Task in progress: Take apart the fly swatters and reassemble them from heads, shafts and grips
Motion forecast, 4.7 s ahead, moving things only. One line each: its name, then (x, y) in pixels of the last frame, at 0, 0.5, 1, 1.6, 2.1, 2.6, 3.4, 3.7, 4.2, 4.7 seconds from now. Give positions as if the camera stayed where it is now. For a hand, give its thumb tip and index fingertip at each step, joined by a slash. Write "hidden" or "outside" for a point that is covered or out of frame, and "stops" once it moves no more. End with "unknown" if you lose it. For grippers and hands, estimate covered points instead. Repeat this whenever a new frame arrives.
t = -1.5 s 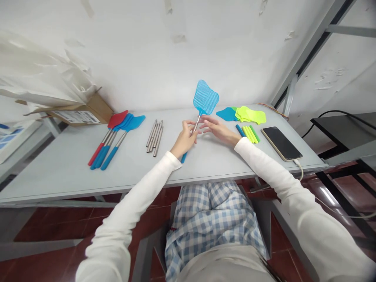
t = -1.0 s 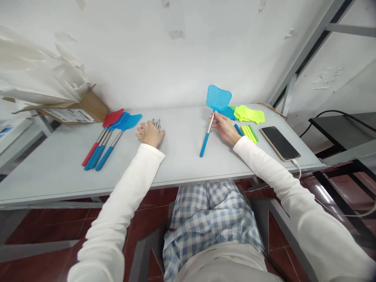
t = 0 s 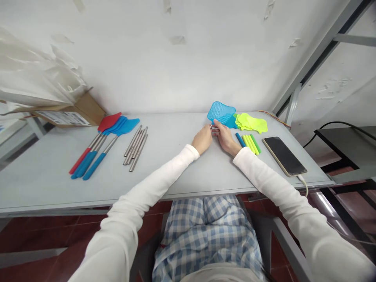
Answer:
blue swatter head: (222, 113) (225, 111) (315, 82) (226, 120) stops
metal swatter shaft: (211, 128) (210, 125) (208, 136) (197, 120) (206, 131) (201, 135) (175, 126) (155, 126) (167, 148) hidden
blue swatter grip: hidden hidden hidden (184, 154) (192, 159) (189, 161) (187, 140) (208, 149) (235, 137) hidden
left hand: (211, 130)/(213, 129) (212, 126)/(212, 125) (207, 136)/(207, 139) (196, 121)/(200, 120) (206, 132)/(213, 130) (204, 131)/(205, 133) (173, 115)/(171, 123) (155, 109)/(150, 118) (168, 140)/(169, 134) (161, 142)/(155, 129)
right hand: (213, 120)/(212, 126) (218, 116)/(222, 118) (282, 87)/(277, 89) (230, 117)/(238, 106) (213, 114)/(211, 117) (211, 117)/(207, 126) (187, 144)/(190, 149) (207, 153)/(210, 160) (233, 142)/(228, 133) (220, 140)/(217, 135)

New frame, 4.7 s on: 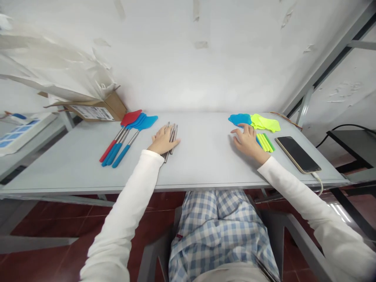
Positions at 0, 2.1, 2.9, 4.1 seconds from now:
blue swatter head: (148, 122) (153, 115) (241, 109) (248, 112)
metal swatter shaft: (133, 138) (142, 130) (228, 123) (210, 134)
blue swatter grip: (121, 156) hidden hidden (213, 160)
bunch of metal shafts: (170, 139) (162, 139) stops
left hand: (179, 137)/(174, 126) (144, 132)/(143, 129) (227, 125)/(226, 125) (206, 124)/(206, 129)
right hand: (235, 138)/(232, 133) (218, 141)/(215, 139) (251, 105)/(241, 105) (248, 110)/(255, 105)

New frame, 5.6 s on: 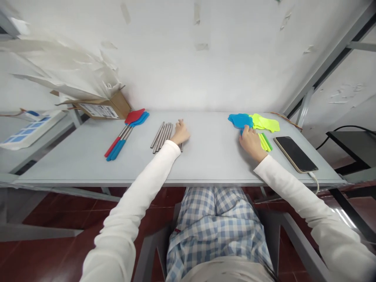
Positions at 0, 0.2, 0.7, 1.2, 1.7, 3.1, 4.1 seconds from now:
blue swatter grip: (242, 132) (248, 134) hidden hidden hidden (251, 140) (251, 140)
blue swatter head: (141, 118) (141, 118) (141, 118) (141, 118) (141, 118) (233, 103) (224, 112)
metal swatter shaft: (128, 133) (128, 133) (128, 133) hidden hidden (220, 124) (218, 141)
blue swatter grip: (118, 150) (118, 150) (118, 150) hidden hidden (204, 154) (214, 163)
bunch of metal shafts: (163, 136) (163, 136) (164, 132) (152, 136) (168, 140) stops
left hand: (187, 134)/(188, 121) (184, 137)/(183, 122) (171, 136)/(162, 130) (149, 130)/(139, 126) (134, 138)/(133, 134) (225, 126)/(222, 131) (225, 119)/(221, 129)
right hand: (243, 136)/(245, 128) (250, 138)/(248, 127) (240, 136)/(240, 131) (239, 137)/(239, 132) (238, 137)/(238, 133) (228, 106)/(223, 112) (223, 108)/(224, 118)

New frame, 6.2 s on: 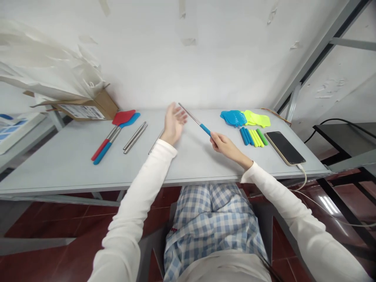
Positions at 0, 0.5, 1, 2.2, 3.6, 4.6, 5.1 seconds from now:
metal swatter shaft: (190, 114) (175, 113) (173, 133) (166, 128) (166, 128) (166, 128) hidden
blue swatter grip: (209, 133) (192, 130) (235, 131) (240, 136) (240, 136) hidden hidden
blue swatter head: (133, 119) (133, 119) (133, 119) (133, 119) (133, 119) (230, 97) (227, 88)
metal swatter shaft: (116, 135) (116, 135) (116, 135) (116, 135) hidden (219, 118) (220, 127)
blue swatter grip: (103, 153) (103, 153) (103, 153) (103, 153) hidden hidden (211, 159)
bunch of metal shafts: (159, 139) (159, 139) hidden (153, 135) (139, 135) stops
left hand: (174, 101)/(178, 108) (172, 104)/(171, 113) (180, 126)/(173, 120) (162, 138)/(156, 131) (124, 137)/(122, 137) (224, 119)/(224, 120) (230, 110)/(225, 122)
right hand: (210, 130)/(214, 143) (193, 133)/(198, 142) (234, 129)/(236, 124) (213, 135)/(212, 128) (213, 134)/(210, 132) (228, 105)/(222, 114) (242, 78)/(231, 87)

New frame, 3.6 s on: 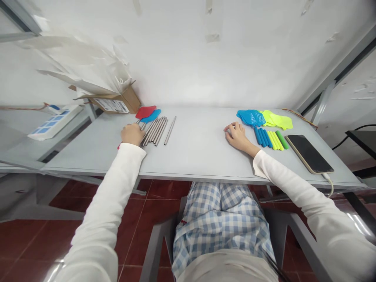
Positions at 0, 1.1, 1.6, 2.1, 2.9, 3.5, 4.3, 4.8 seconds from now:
blue swatter head: (153, 116) (253, 95) (248, 86) (249, 100) (251, 116) stops
metal swatter shaft: hidden (238, 117) (241, 126) (214, 134) (196, 117) (198, 110) (170, 123) hidden
blue swatter grip: hidden hidden (231, 158) (211, 174) (208, 127) (208, 124) (237, 132) hidden
left hand: (145, 130)/(143, 130) (243, 119)/(242, 119) (252, 109)/(245, 121) (217, 119)/(215, 129) (194, 105)/(194, 111) (193, 100)/(193, 108) (176, 123)/(169, 113) (192, 128)/(192, 124)
right hand: (228, 133)/(225, 131) (249, 104)/(241, 113) (266, 75)/(252, 85) unknown

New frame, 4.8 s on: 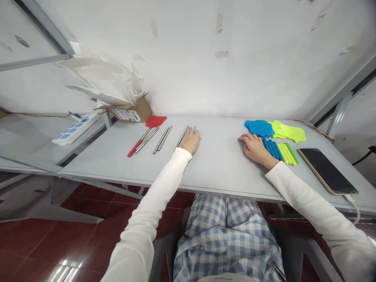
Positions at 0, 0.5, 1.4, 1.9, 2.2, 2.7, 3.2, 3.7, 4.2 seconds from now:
red fly swatter: (146, 133) (146, 133) (146, 133) (146, 133) (146, 133) (146, 133) (146, 133) (147, 132) (168, 124)
bunch of metal shafts: (171, 139) (170, 140) (158, 137) (156, 137) (156, 137) (157, 139) (160, 140) stops
left hand: (200, 137)/(199, 133) (184, 142)/(194, 135) (172, 137)/(167, 132) (167, 137)/(161, 134) (167, 137)/(161, 134) (148, 135)/(147, 132) (144, 138)/(143, 137) (146, 137)/(144, 136) (165, 131)/(164, 124)
right hand: (247, 145)/(239, 140) (258, 145)/(251, 140) (249, 144)/(246, 144) (249, 143)/(246, 144) (249, 143)/(246, 144) (249, 143)/(245, 144) (249, 144)/(245, 144) (249, 144)/(245, 144) (245, 145)/(242, 142)

